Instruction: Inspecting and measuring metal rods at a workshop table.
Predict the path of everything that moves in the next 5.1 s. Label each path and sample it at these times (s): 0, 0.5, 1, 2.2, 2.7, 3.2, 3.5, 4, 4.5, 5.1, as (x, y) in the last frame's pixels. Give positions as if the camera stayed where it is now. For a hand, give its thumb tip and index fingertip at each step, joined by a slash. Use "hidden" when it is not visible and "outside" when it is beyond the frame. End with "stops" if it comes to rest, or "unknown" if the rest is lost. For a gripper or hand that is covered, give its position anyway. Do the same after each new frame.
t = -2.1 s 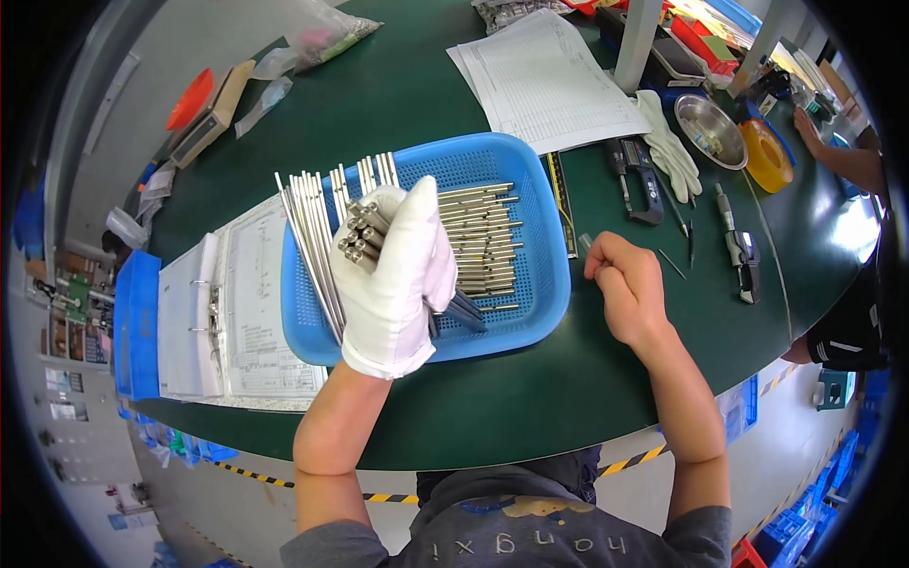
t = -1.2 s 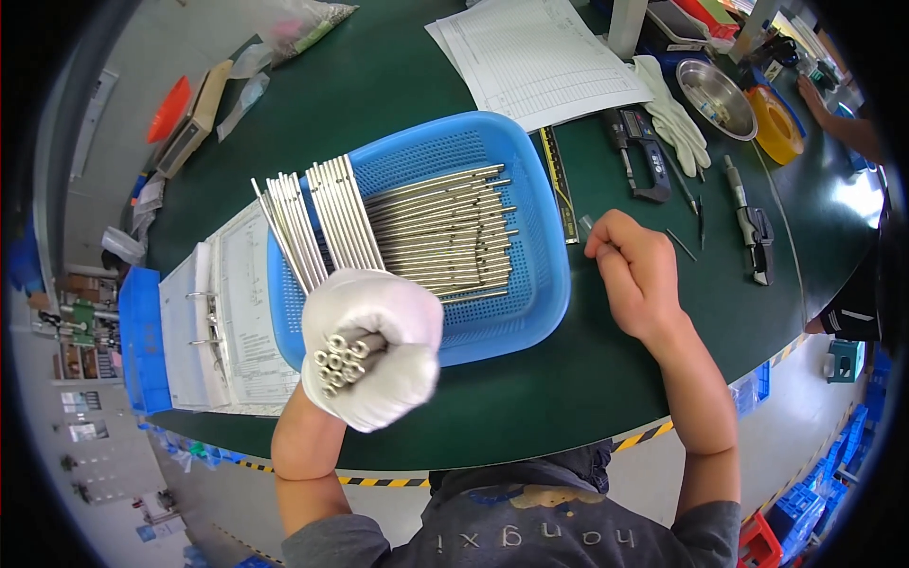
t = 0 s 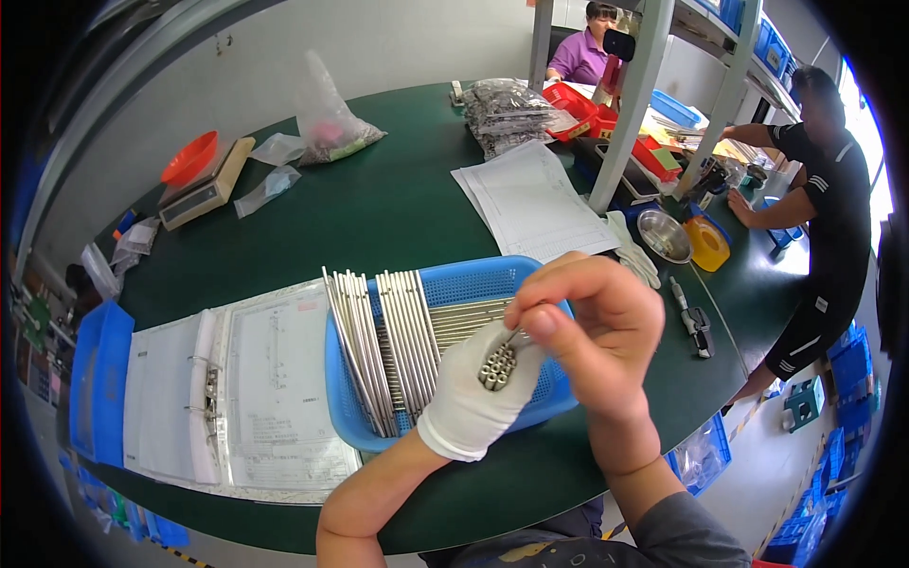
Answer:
bundle of metal rods: (497, 368) (495, 370) (494, 371) (497, 369) (496, 371) (450, 374) (447, 376) (454, 372) (481, 368) (489, 366)
left hand: (545, 349)/(533, 350) (539, 354)/(530, 340) (538, 356)/(529, 336) (538, 350)/(532, 324) (540, 354)/(533, 324) (492, 344)/(486, 324) (504, 349)/(500, 327) (508, 363)/(501, 342) (525, 360)/(519, 342) (530, 348)/(523, 324)
right hand: (531, 313)/(536, 295) (507, 314)/(511, 302) (503, 316)/(517, 305) (523, 326)/(524, 321) (518, 333)/(520, 325) (490, 328)/(498, 321) (486, 328)/(500, 321) (500, 325)/(507, 317) (501, 323)/(512, 314) (510, 330)/(516, 319)

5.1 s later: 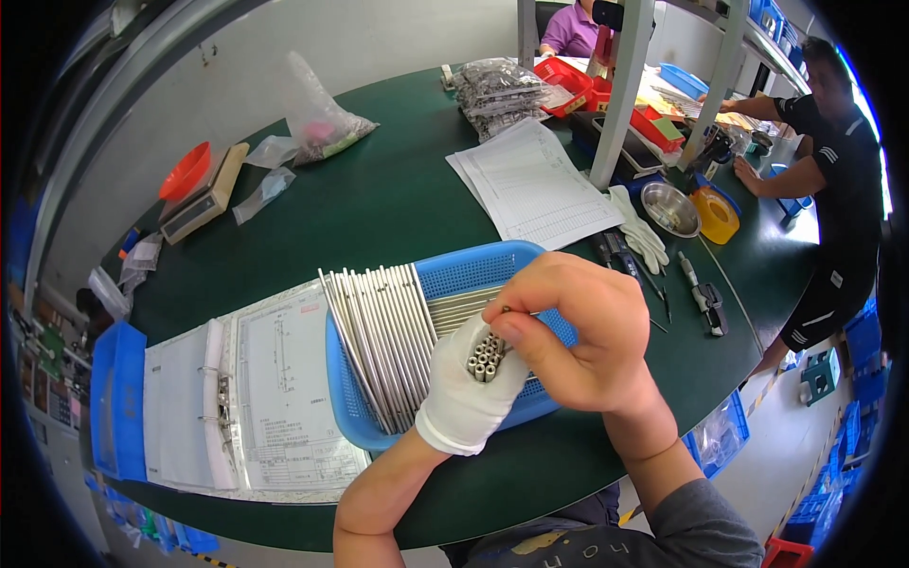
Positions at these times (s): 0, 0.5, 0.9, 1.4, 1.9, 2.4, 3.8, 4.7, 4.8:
thin metal pin gauge: (504, 321) (508, 319) (498, 343) (498, 315) (494, 323) (496, 330) (481, 332) (492, 326) (486, 326)
left hand: (527, 339)/(519, 314) (527, 342)/(519, 312) (533, 352)/(526, 328) (533, 347)/(522, 331) (535, 352)/(526, 333) (542, 357)/(532, 333) (535, 362)/(530, 333) (541, 356)/(535, 333) (539, 356)/(532, 333)
right hand: (499, 325)/(502, 315) (496, 325)/(505, 315) (492, 344)/(500, 337) (489, 317)/(494, 305) (485, 329)/(490, 321) (492, 335)/(498, 329) (493, 332)/(490, 325) stops

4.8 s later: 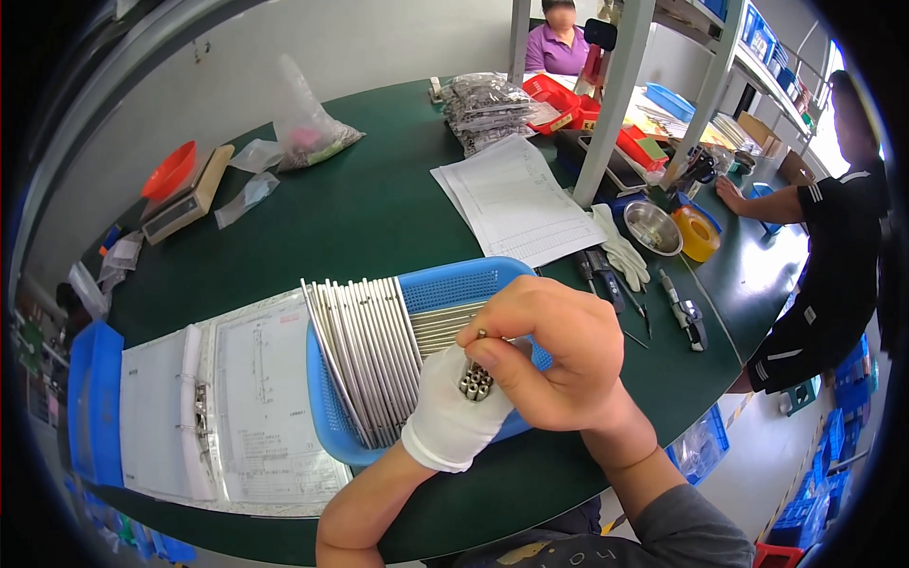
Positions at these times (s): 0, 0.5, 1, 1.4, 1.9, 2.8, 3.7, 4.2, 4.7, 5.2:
bundle of metal rods: (476, 381) (471, 388) (484, 378) (484, 380) (490, 376) (485, 378) (479, 378) (456, 384) (475, 376) (478, 379)
thin metal pin gauge: (479, 342) (471, 352) (489, 339) (487, 345) (507, 342) (494, 344) (494, 358) (462, 367) hidden hidden
right hand: (482, 346)/(477, 339) (478, 358)/(475, 351) (483, 347)/(494, 341) (483, 351)/(486, 344) (498, 349)/(498, 345) (487, 358)/(493, 351) (497, 362)/(498, 355) (473, 362)/(469, 337) (479, 356)/(483, 341) (494, 352)/(488, 337)

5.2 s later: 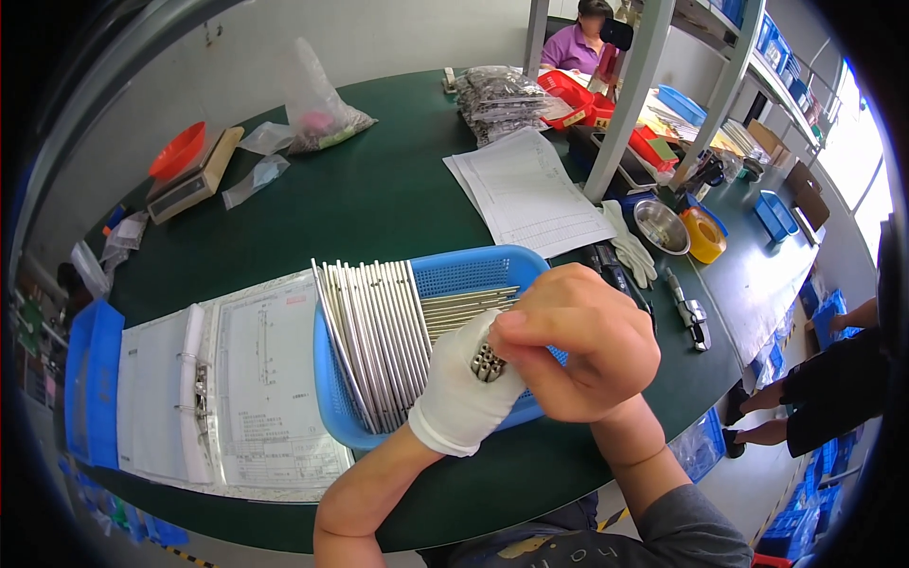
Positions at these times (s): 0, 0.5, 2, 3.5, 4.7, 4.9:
left hand: (535, 350)/(529, 321) (537, 348)/(529, 321) (538, 358)/(528, 344) (592, 339)/(592, 318) (554, 281)/(558, 257) (486, 300)/(487, 272)
right hand: (507, 334)/(505, 316) (497, 341)/(506, 315) (504, 345)/(498, 335) (568, 283)/(595, 247) (694, 231)/(715, 211) (688, 225)/(710, 204)

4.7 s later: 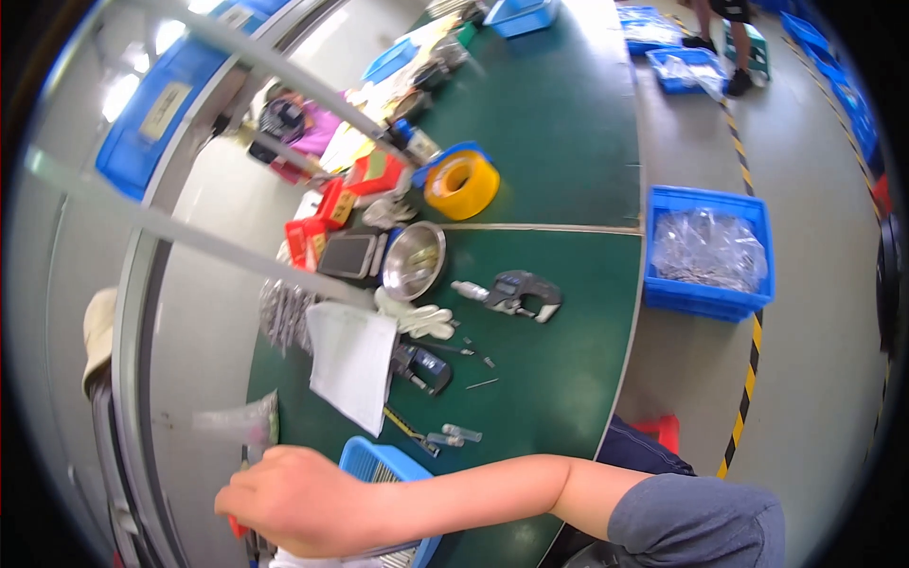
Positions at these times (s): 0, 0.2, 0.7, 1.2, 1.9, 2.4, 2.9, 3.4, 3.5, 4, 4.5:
bundle of metal rods: hidden hidden (392, 540) (356, 529) (376, 530) stops
left hand: (361, 460)/(349, 445) (346, 508)/(332, 496) (335, 528)/(343, 529) (354, 510)/(361, 517) (374, 517)/(364, 508) (378, 516)/(365, 507) (378, 515)/(365, 507) (382, 515)/(377, 515) (382, 513)/(378, 514) (381, 513)/(379, 513) (378, 514)/(370, 507)
right hand: (253, 516)/(237, 510) (254, 508)/(237, 502) (274, 522)/(256, 517) (304, 533)/(285, 531) (315, 535)/(297, 536) (316, 535)/(300, 541) (315, 541)/(302, 542) (322, 539)/(312, 539) (318, 536)/(308, 535) (324, 539)/(312, 539) (324, 542)/(314, 543)

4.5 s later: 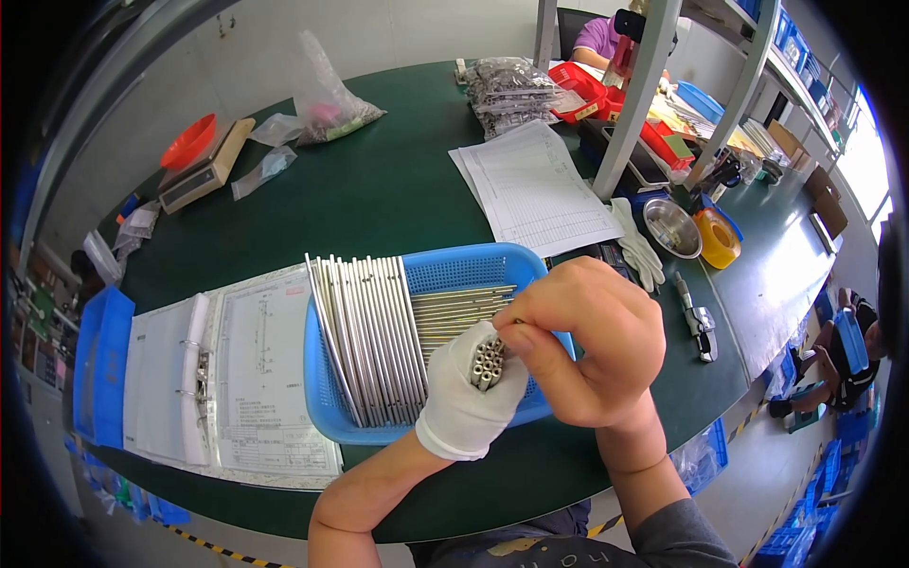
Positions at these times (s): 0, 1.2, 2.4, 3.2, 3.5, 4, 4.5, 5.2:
left hand: (526, 352)/(522, 335) (529, 353)/(526, 331) (635, 337)/(629, 320) (737, 407)/(736, 394) (573, 335)/(565, 321) (533, 350)/(521, 337) (532, 342)/(520, 338) (538, 353)/(527, 339)
right hand: (516, 335)/(515, 325) (514, 342)/(513, 333) (447, 356)/(455, 341) (431, 343)/(453, 325) (493, 331)/(536, 331) (508, 349)/(517, 337) (516, 341)/(517, 329) (507, 347)/(514, 333)

